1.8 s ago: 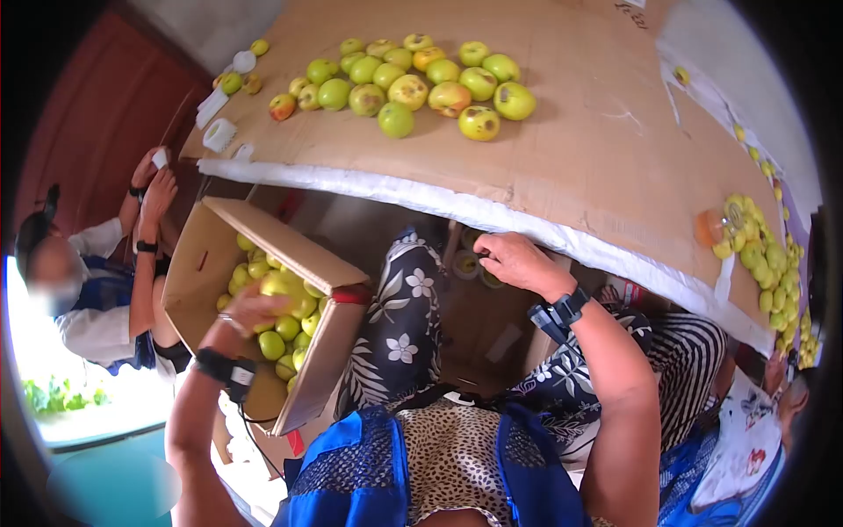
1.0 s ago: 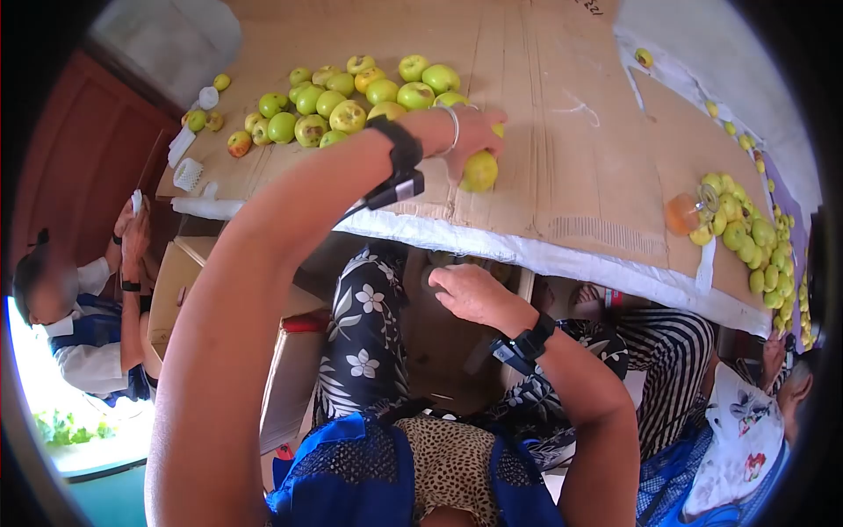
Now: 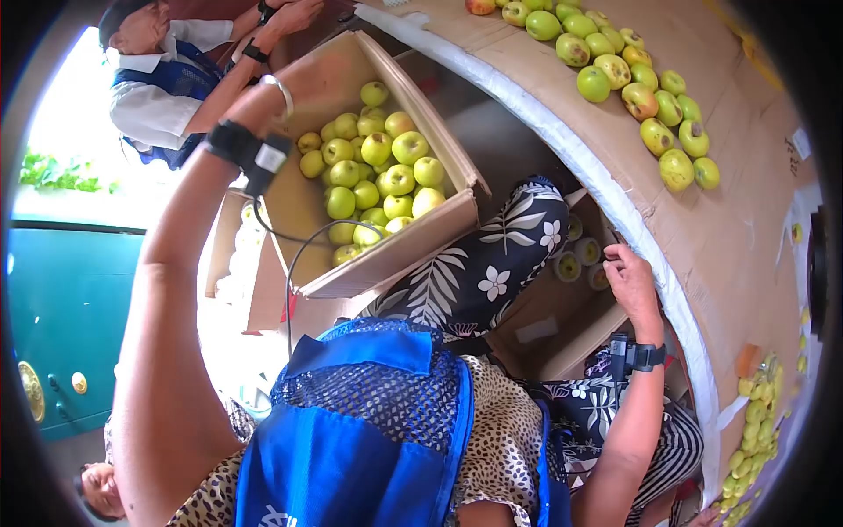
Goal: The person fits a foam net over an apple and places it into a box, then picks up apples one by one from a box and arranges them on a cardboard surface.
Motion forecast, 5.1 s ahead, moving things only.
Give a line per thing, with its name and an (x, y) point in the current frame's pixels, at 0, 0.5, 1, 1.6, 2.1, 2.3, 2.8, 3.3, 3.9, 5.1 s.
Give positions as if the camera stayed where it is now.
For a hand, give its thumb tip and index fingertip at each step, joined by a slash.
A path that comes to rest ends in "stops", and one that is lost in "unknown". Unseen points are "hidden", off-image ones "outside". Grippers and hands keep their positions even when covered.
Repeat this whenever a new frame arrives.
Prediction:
pair of green apples: hidden hidden (388, 160) (330, 13) (747, 169) (730, 173) (719, 158) stops
pair of blemished yellow-green apples: hidden hidden hidden hidden hidden hidden hidden hidden (340, 162) (719, 224)
left hand: (341, 97)/(352, 64) (416, 164)/(395, 144) (417, 162)/(403, 153) outside (742, 200)/(749, 158) (727, 202)/(731, 162) (696, 122)/(699, 103) (320, 136)/(331, 120) (353, 166)/(330, 139) (709, 248)/(731, 245)
right hand: (607, 265)/(609, 253) (593, 254)/(593, 242) (589, 262)/(592, 251) (592, 265)/(595, 256) (601, 276)/(602, 274) (611, 282)/(615, 279) (617, 268)/(614, 264) (596, 263)/(599, 254) (589, 267)/(590, 256) (592, 289)/(596, 281)

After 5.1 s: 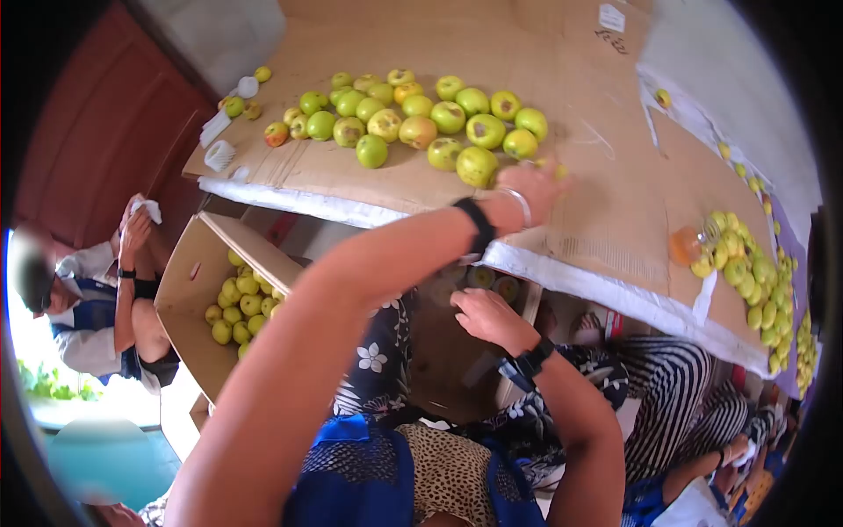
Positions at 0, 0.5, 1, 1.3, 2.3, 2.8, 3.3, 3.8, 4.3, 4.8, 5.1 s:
pair of blemished yellow-green apples: (543, 173) (517, 156) (532, 163) stops
handful of yellow-green apples: hidden hidden hidden (259, 278) (197, 151) (495, 95) (482, 106) stops
pair of small green apples: hidden hidden hidden hidden hidden hidden hidden hidden (294, 304) (212, 268) (262, 161)
left hand: (540, 203)/(564, 181) (545, 165)/(561, 143) (219, 240)/(212, 220) (280, 280)/(254, 269) (179, 150)/(205, 143) (507, 124)/(503, 86) (438, 128)/(446, 89) (227, 261)/(240, 237) (319, 301)/(303, 285) (214, 256)/(219, 249) (272, 167)/(260, 161)
right hand: (459, 315)/(459, 307) (468, 316)/(466, 304) (460, 309)/(458, 295) (451, 302)/(451, 291) (460, 310)/(458, 304) (473, 302)/(477, 298) (468, 305)/(464, 294) (463, 295)/(459, 281) (450, 298)/(447, 287) stops

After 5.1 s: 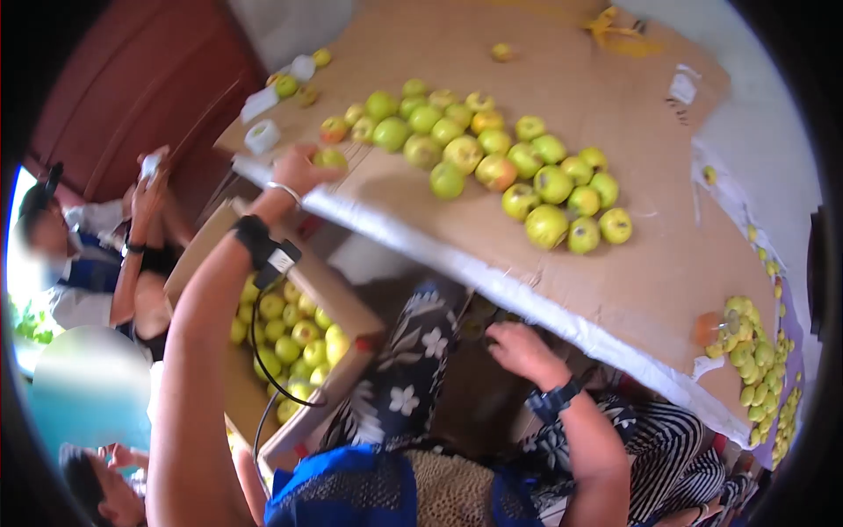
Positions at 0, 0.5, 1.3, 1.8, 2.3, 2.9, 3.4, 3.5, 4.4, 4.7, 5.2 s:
pair of small green apples: (321, 161) (350, 132) stops
yellow and green apple pair: hidden hidden hidden (343, 348) (339, 343) (249, 274) (488, 211) stops
left hand: (332, 172)/(316, 159) (377, 152)/(352, 124) (142, 310)/(162, 283) (336, 374)/(354, 334) (343, 370)/(358, 338) (250, 270)/(260, 255) (498, 243)/(499, 199) (506, 237)/(512, 190) (272, 309)/(289, 264) (250, 356)/(244, 328) (313, 397)/(306, 373)
right hand: (493, 350)/(492, 338) (501, 350)/(500, 335) (506, 350)/(505, 336) (501, 351)/(498, 340) (500, 351)/(501, 344) (507, 351)/(507, 340) (517, 352)/(513, 341) (517, 354)/(513, 341) (506, 348)/(503, 335) (501, 351)/(501, 339) (500, 350)/(499, 340)

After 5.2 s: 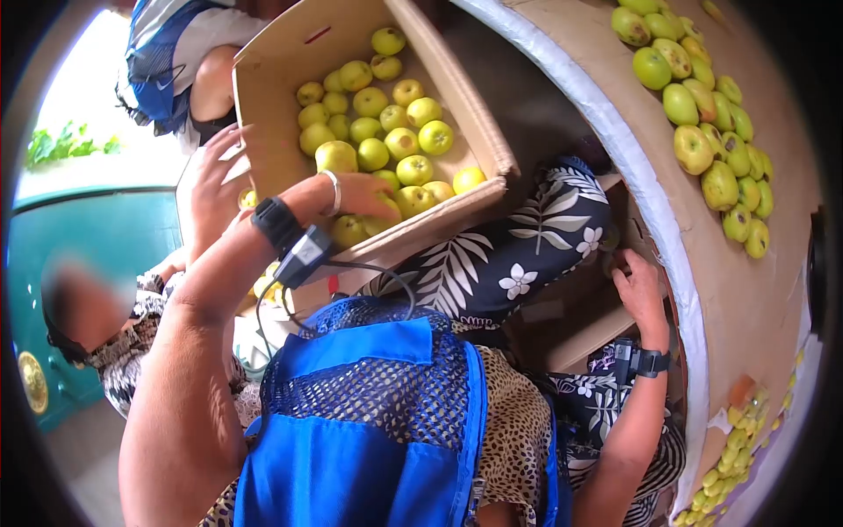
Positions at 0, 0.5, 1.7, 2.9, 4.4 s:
pair of green apples: (369, 217) (367, 210) (741, 292) (741, 261) (741, 261)
left hand: (391, 221)/(390, 189) (391, 227)/(383, 202) (719, 294)/(744, 298) (694, 137)/(687, 132) (414, 80)/(401, 44)
right hand: (618, 270)/(621, 259) (619, 278)/(625, 261) (630, 286)/(637, 281) (633, 267)/(637, 251) (622, 273)/(626, 258)

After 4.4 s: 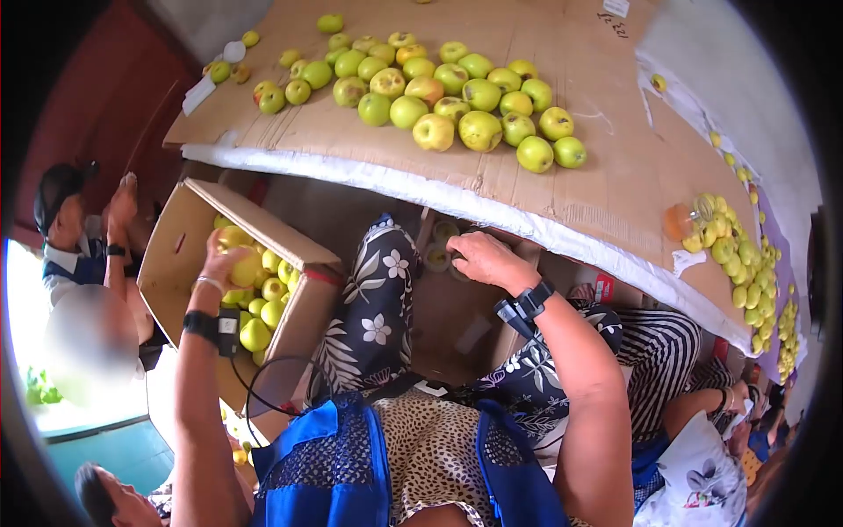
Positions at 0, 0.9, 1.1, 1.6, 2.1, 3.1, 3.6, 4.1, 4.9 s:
pair of blushed yellow apples: (238, 256) (555, 123) (556, 124) (547, 111) stops
pair of large green apples: hidden hidden hidden hidden (240, 264) (209, 247) (490, 89) (495, 98) (495, 98)
left hand: (240, 249)/(225, 227) (576, 122)/(544, 77) (580, 130)/(552, 79) (299, 92)/(319, 90) (248, 255)/(219, 219) (201, 238)/(234, 220) (507, 115)/(496, 68) (456, 142)/(443, 93) (293, 337)/(272, 322)
right hand: (459, 262)/(455, 250) (468, 253)/(466, 243) (475, 253)/(474, 241) (469, 243)/(465, 230) (442, 252)/(437, 239) (445, 251)/(439, 241) (446, 253)/(442, 243) (443, 254)/(439, 244) (443, 250)/(435, 240)

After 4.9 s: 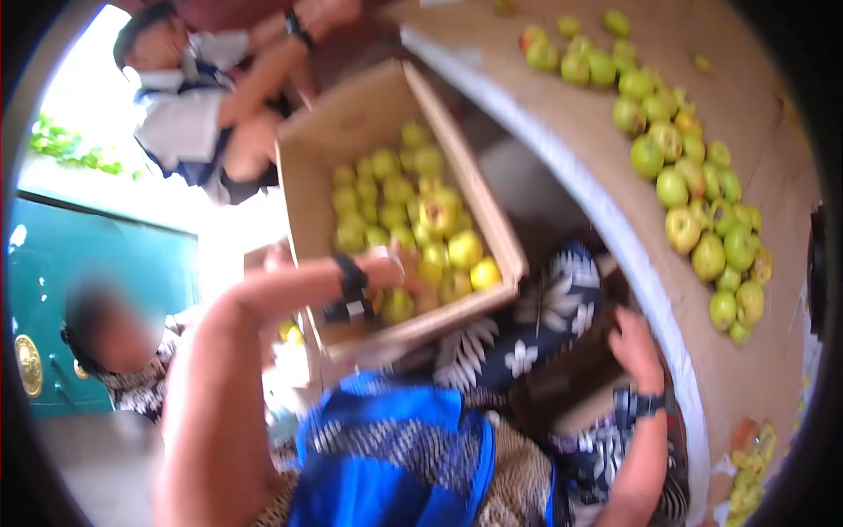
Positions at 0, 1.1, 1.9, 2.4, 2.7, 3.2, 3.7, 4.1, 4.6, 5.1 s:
blushed yellow and green apple pair: (419, 279) (720, 190) (715, 173) stops
handful of yellow apples: hidden hidden hidden hidden hidden (462, 254) (396, 214) (599, 137) (687, 111) (667, 111)
left hand: (429, 297)/(410, 262) (708, 219)/(723, 176) (701, 143)/(724, 113) (441, 170)/(460, 154) (414, 257)/(440, 235) (453, 279)/(456, 274) (423, 201)/(421, 180) (618, 124)/(608, 94) (681, 116)/(680, 94) (594, 9)/(607, 29)
right hand: (616, 329)/(615, 314) (620, 337)/(624, 328) (625, 341)/(629, 328) (612, 339)/(615, 326) (605, 334)/(604, 323) (609, 338)/(600, 319) (615, 339)/(618, 326) (619, 343)/(621, 332) (622, 353)/(627, 339) (627, 347)/(631, 331)

